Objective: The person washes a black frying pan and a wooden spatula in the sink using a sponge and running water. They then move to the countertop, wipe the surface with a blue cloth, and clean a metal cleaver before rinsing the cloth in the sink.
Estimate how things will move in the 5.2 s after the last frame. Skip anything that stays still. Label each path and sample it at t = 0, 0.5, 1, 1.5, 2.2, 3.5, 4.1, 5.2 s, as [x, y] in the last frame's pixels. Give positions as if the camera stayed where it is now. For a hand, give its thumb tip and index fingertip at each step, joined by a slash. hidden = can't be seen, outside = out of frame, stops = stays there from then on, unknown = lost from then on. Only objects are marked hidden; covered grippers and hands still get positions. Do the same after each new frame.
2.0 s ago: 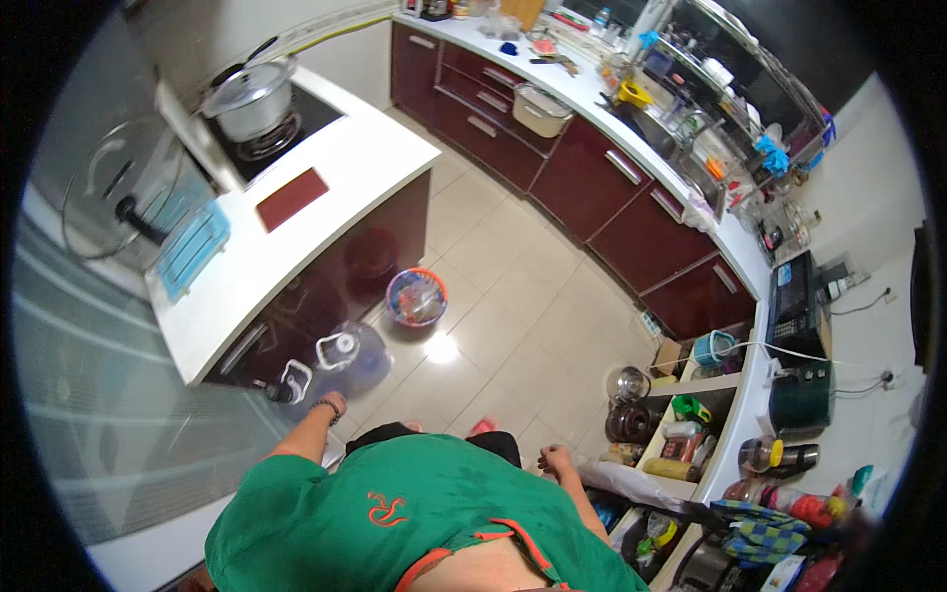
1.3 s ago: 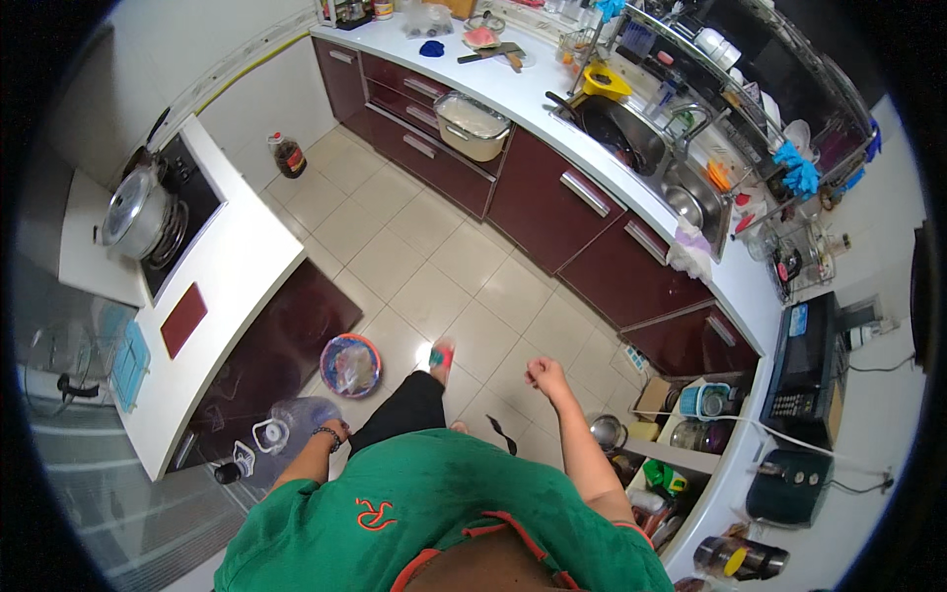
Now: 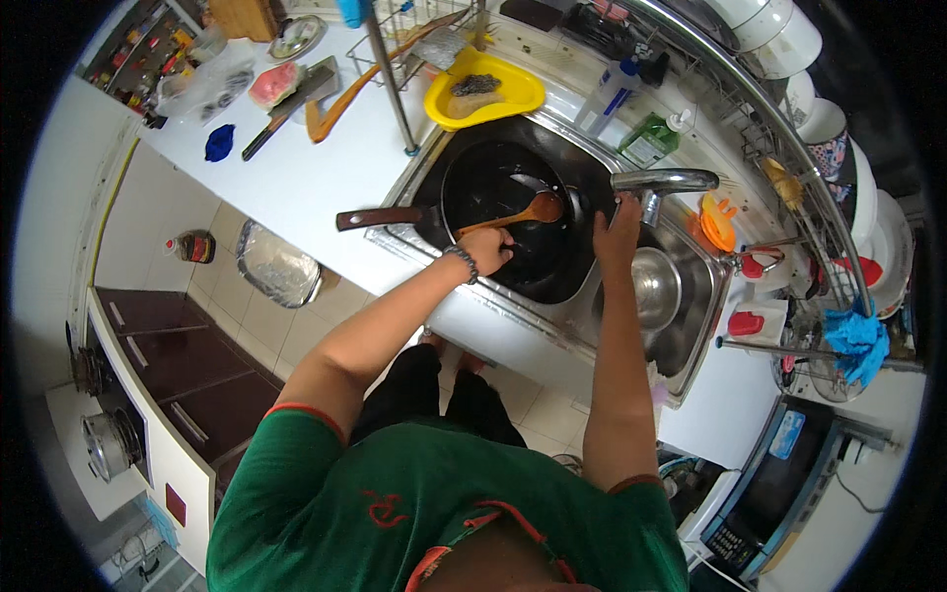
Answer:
wooden ladle: [515, 218] [525, 208] [559, 195] [562, 254] [547, 250] [521, 254] [481, 244] [528, 267]
beige sponge: [471, 105] [471, 105] [471, 105] [471, 105] [471, 105] [471, 105] [481, 95] [552, 193]
left hand: [507, 256]/[506, 242] [507, 240]/[504, 232] [567, 212]/[569, 217] [570, 195]/[564, 194] [560, 190]/[559, 179] [542, 211]/[539, 207] [503, 213]/[509, 190] [550, 226]/[555, 203]
right hand: [599, 212]/[618, 194] [592, 226]/[612, 203] [561, 233]/[554, 247] [565, 306]/[569, 309] [559, 293]/[568, 291] [556, 162]/[550, 169] [494, 85]/[492, 83] [548, 200]/[555, 196]

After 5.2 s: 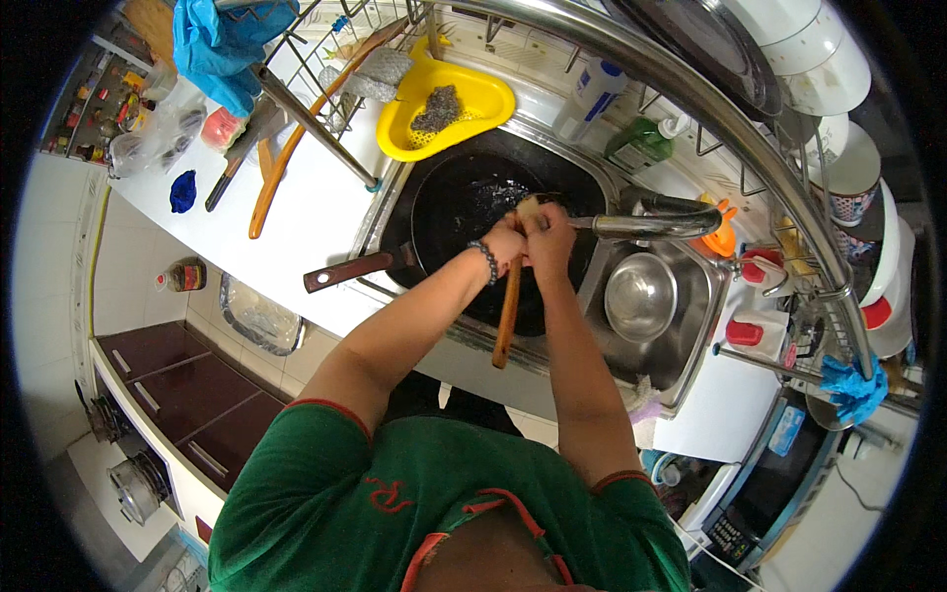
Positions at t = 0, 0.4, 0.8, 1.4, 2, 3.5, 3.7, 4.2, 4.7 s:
wooden ladle: [512, 289] [503, 276] [493, 264] [475, 250] [257, 306] [307, 97] stops
beige sponge: [531, 212] [533, 216] [552, 210] [547, 222] [520, 237] [436, 247] [520, 270] [485, 169] hidden
left hand: [531, 249]/[536, 220] [523, 245]/[534, 218] [518, 255]/[537, 227] [475, 254]/[477, 217] [268, 258]/[270, 236] [391, 277]/[370, 267] stops
right hand: [528, 220]/[535, 214] [535, 221]/[546, 217] [549, 209]/[550, 211] [532, 224]/[527, 224] [517, 232]/[522, 229] [427, 247]/[427, 237] [520, 276]/[522, 270] [470, 173]/[485, 160] [493, 285]/[485, 280]

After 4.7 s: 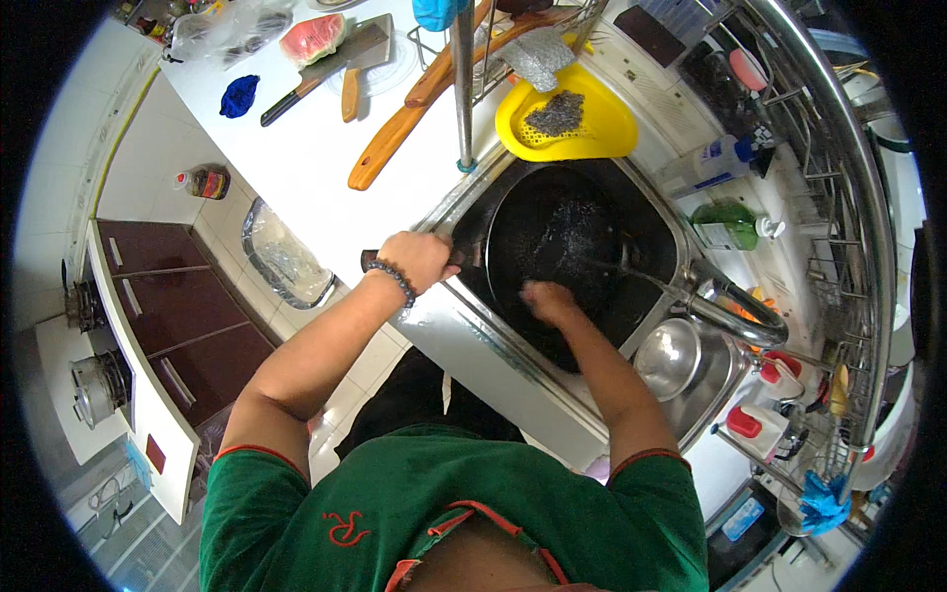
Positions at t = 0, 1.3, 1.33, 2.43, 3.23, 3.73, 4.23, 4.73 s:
black frying pan with brown handle: [556, 252] [556, 252] [556, 252] [558, 252] [579, 266] [599, 225] [576, 252] [563, 257]
beige sponge: hidden [503, 281] [510, 293] [585, 276] [604, 270] [618, 275] [613, 260] [587, 236]
left hand: [457, 271]/[436, 249] [457, 269]/[437, 247] [457, 270]/[438, 247] [457, 267]/[435, 250] [495, 322]/[487, 308] [456, 310]/[467, 263] [470, 306]/[468, 291] [470, 285]/[458, 286]
right hand: [534, 301]/[528, 293] [503, 281]/[497, 275] [517, 285]/[513, 279] [591, 271]/[591, 261] [621, 267]/[622, 266] [620, 268]/[622, 266] [624, 255]/[625, 252] [591, 247]/[595, 227]

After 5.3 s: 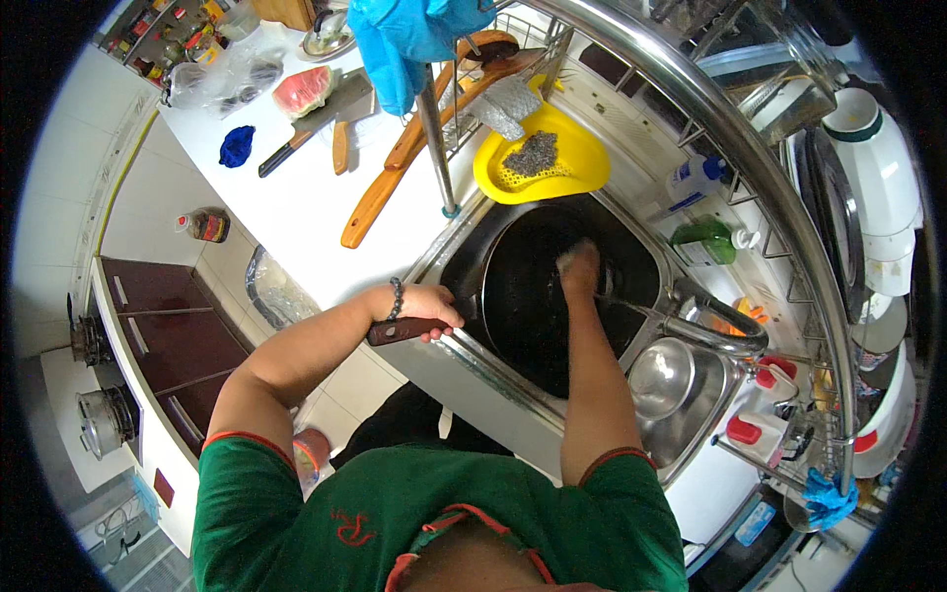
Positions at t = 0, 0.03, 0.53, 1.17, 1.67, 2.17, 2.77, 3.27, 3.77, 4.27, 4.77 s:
black frying pan with brown handle: [549, 292] [550, 292] [542, 289] [538, 277] [540, 282] [556, 288] [554, 299] [556, 272] [559, 257] [564, 252] [557, 270]
beige sponge: [573, 256] [576, 279] [581, 284] [602, 287] [603, 287] [540, 330] [637, 342] [652, 300] [640, 317] [629, 333] [578, 280]
chrome swivel faucet: [718, 334] [718, 334] [718, 334] [715, 332] [718, 335] [718, 335] [718, 335] [718, 335] [719, 303] [714, 315] [714, 315]
left hand: [461, 326]/[451, 324] [462, 326]/[451, 324] [448, 312]/[428, 301] [663, 288]/[653, 310] [467, 288]/[464, 264] [484, 327]/[462, 329] [493, 343]/[485, 340] [464, 368]/[464, 344] [454, 391]/[457, 359] [459, 396]/[462, 357] [458, 436]/[459, 405]
right hand: [554, 256]/[557, 244] [556, 273]/[561, 259] [593, 276]/[586, 270] [623, 305]/[614, 289] [610, 279]/[613, 275] [541, 334]/[546, 322] [632, 336]/[654, 326] [653, 296]/[656, 300] [649, 278]/[654, 288] [651, 321]/[643, 320] [574, 301]/[571, 277]

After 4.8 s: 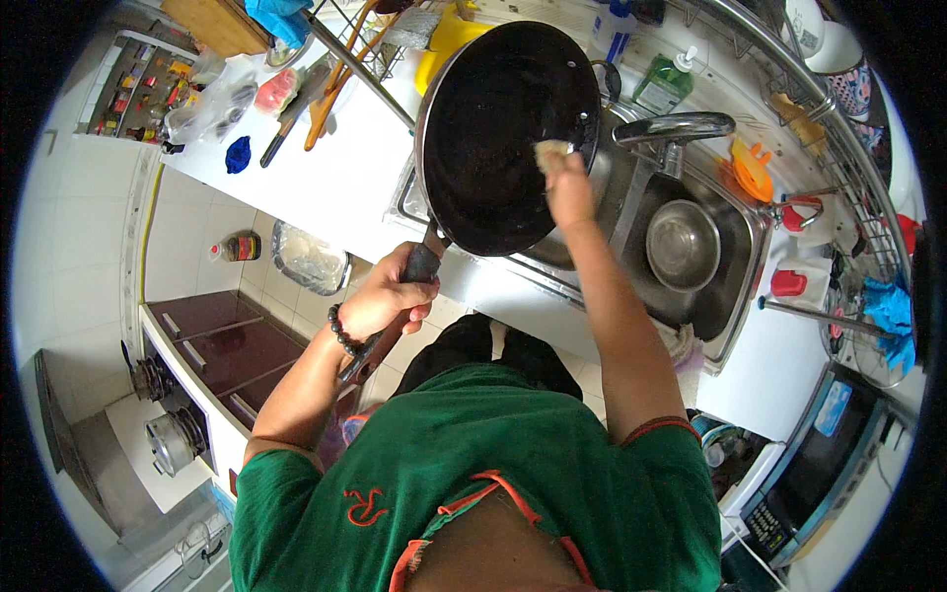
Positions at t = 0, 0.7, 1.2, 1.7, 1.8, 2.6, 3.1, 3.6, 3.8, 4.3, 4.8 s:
black frying pan with brown handle: [509, 138] [523, 136] [529, 142] [527, 125] [518, 128] [293, 291] [222, 331] [191, 370] [190, 400] [221, 486] [230, 496]
beige sponge: [552, 155] [512, 145] [579, 170] [582, 236] [579, 211] [509, 204] [459, 202] [437, 206] hidden hidden hidden
left hand: [437, 293]/[437, 268] [444, 300]/[442, 266] [440, 295]/[436, 251] [444, 293]/[442, 249] [446, 295]/[441, 254] [344, 391]/[354, 360] [262, 435]/[267, 412] [242, 434]/[242, 415] [238, 449]/[235, 430] [248, 483]/[247, 477] [247, 484]/[246, 479]
right hand: [555, 177]/[544, 155] [518, 164]/[524, 143] [580, 172]/[579, 162] [575, 216]/[571, 207] [573, 204]/[570, 195] [568, 211]/[575, 199] [465, 218]/[462, 198] [429, 210]/[433, 187] [345, 202]/[339, 189] [203, 294]/[200, 294] [165, 334]/[163, 336]

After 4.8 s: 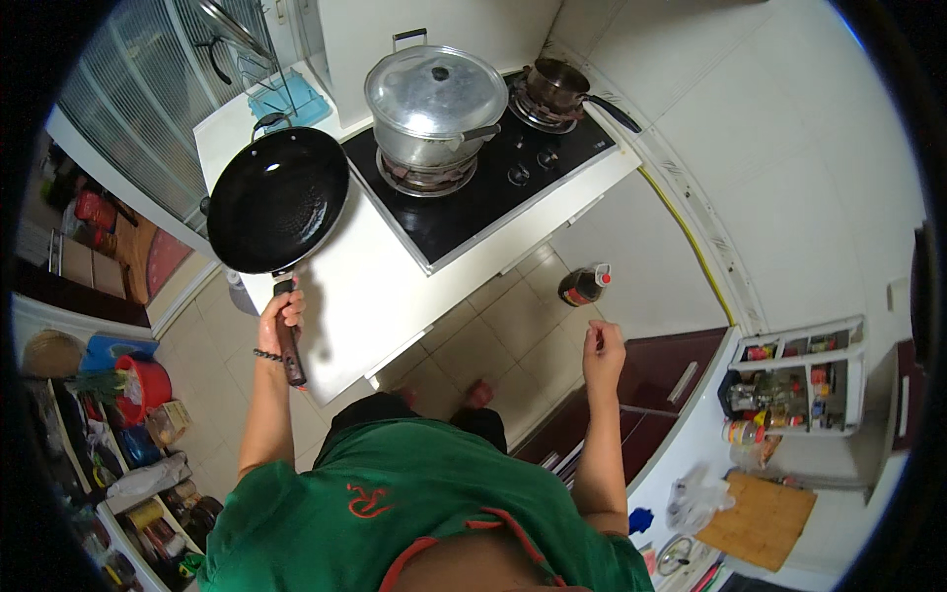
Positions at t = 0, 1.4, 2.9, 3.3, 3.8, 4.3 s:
large aluminium pot with lid: [435, 107] [446, 89] [562, 73] stops
small steel saucepan with black handle: [555, 90] [650, 130] [642, 207] [591, 172] [469, 148] [443, 175]
left hand: [285, 294]/[293, 284] [442, 138]/[445, 143] [496, 110]/[474, 117] [375, 237]/[365, 248] [283, 314]/[266, 308] [241, 309]/[225, 297]
right hand: [593, 328]/[595, 321] [671, 201]/[675, 205] [662, 289]/[666, 289] [632, 257]/[635, 256] [553, 243]/[555, 238] [526, 271]/[531, 266]

